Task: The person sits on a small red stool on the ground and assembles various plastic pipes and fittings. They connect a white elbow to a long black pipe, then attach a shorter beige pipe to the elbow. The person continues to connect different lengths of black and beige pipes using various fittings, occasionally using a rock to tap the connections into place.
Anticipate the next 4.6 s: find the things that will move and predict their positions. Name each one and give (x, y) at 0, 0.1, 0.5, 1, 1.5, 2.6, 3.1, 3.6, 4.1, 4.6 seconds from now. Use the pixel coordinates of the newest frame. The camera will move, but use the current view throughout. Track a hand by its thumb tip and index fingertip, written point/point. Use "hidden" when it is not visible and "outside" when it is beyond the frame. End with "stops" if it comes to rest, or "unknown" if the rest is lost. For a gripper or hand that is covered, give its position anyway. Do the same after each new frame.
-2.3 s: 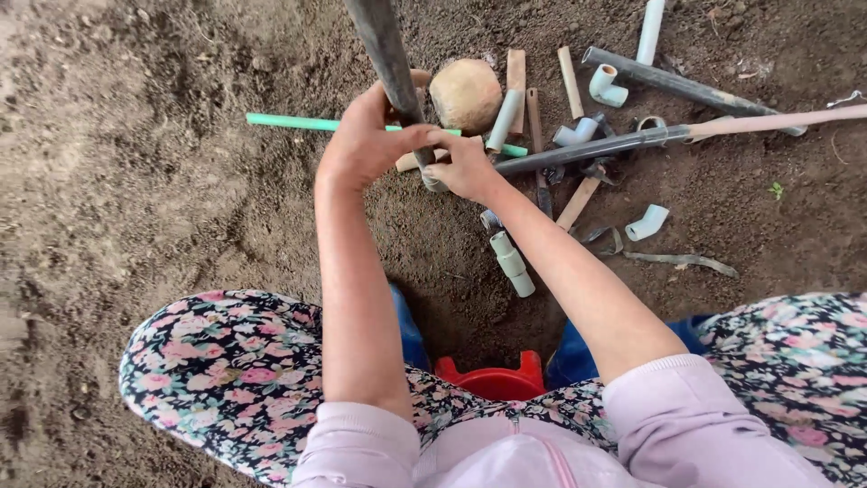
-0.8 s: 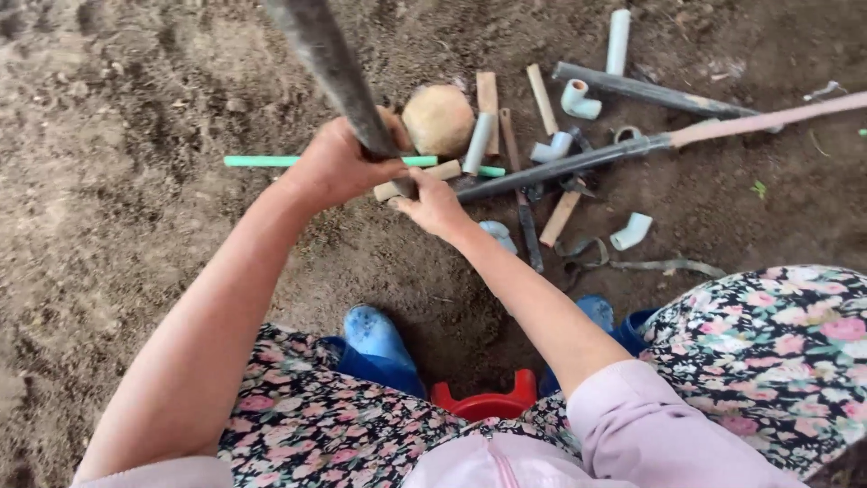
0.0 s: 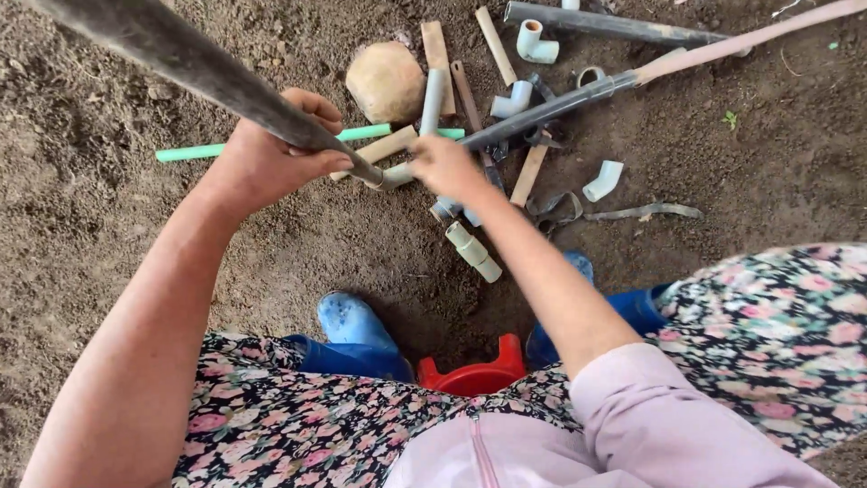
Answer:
long dark grey pipe: (217, 79) (230, 82) (258, 91) (281, 103) (266, 96) (272, 96) (301, 94) (301, 98) (306, 95) (311, 96)
long black rubber strip: (540, 95) (540, 95) (540, 95) (540, 95) (540, 95) (502, 118) (431, 122) (406, 162) (401, 177) (414, 163)
short curled black rubber strip: (559, 209) (559, 209) (543, 216) (512, 153) (430, 222) stops
left hand: (340, 168)/(337, 129) (342, 168)/(335, 126) (343, 163)/(336, 122) (344, 164)/(340, 125) (337, 165)/(335, 128) (356, 181)/(349, 136) (369, 182)/(351, 139) (384, 190)/(352, 136) (368, 183)/(351, 139) (357, 184)/(352, 143)
right hand: (407, 166)/(404, 144) (460, 159)/(460, 165) (550, 213)/(547, 196) (523, 156)/(522, 154) (552, 153)/(562, 164) (508, 117)/(516, 104) (491, 96)/(486, 93) (436, 136)/(438, 132) (429, 147)/(427, 143) (478, 123)/(477, 103)

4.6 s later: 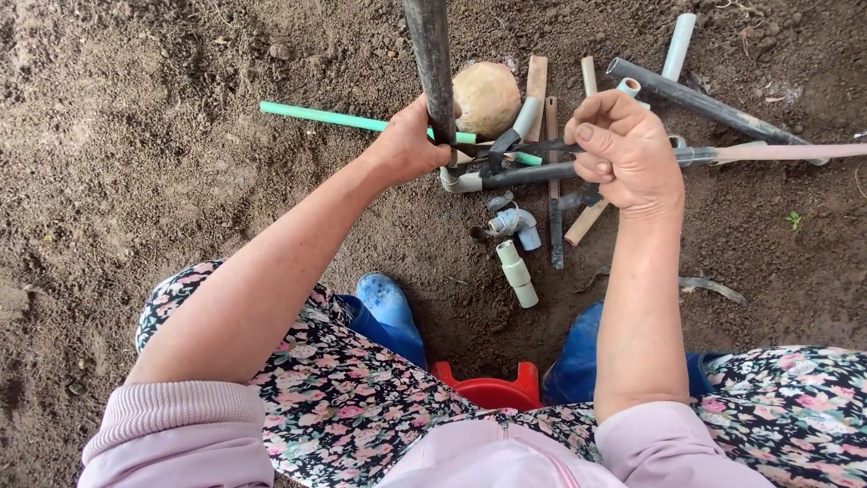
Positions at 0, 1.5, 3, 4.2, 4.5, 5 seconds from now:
long black rubber strip: (508, 148) (447, 172) (491, 174) (513, 144) (495, 171) (451, 172)
right hand: (574, 128)/(579, 112) (440, 186)/(462, 176) (510, 198)/(508, 190) (579, 145)/(579, 139) (604, 132)/(604, 130) (453, 189)/(460, 188)

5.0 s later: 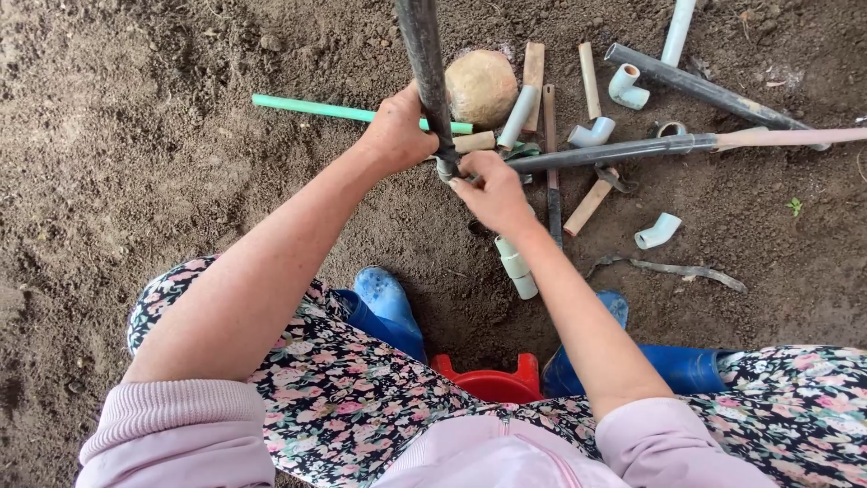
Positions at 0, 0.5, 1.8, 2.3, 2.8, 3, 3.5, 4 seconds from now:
long dark grey pipe: (427, 68) (429, 71) (425, 75) (435, 71) (434, 59) (432, 64) (431, 63) outside
long black rubber strip: (451, 165) (479, 183) (494, 181) (557, 121) (531, 150) (511, 152) (484, 131) (467, 127)
left hand: (435, 142)/(447, 109) (433, 129)/(439, 113) (430, 148)/(445, 128) (444, 163)/(463, 118) (477, 137)/(479, 121) (479, 138)/(485, 130) (482, 117)/(482, 72) (469, 98)/(463, 95)
right hand: (454, 183)/(461, 182) (498, 188)/(508, 211) (523, 153)/(520, 149) (637, 89)/(623, 79) (593, 72)/(579, 126) (567, 74)/(552, 127) (490, 115)/(493, 122) (481, 131)/(481, 127)

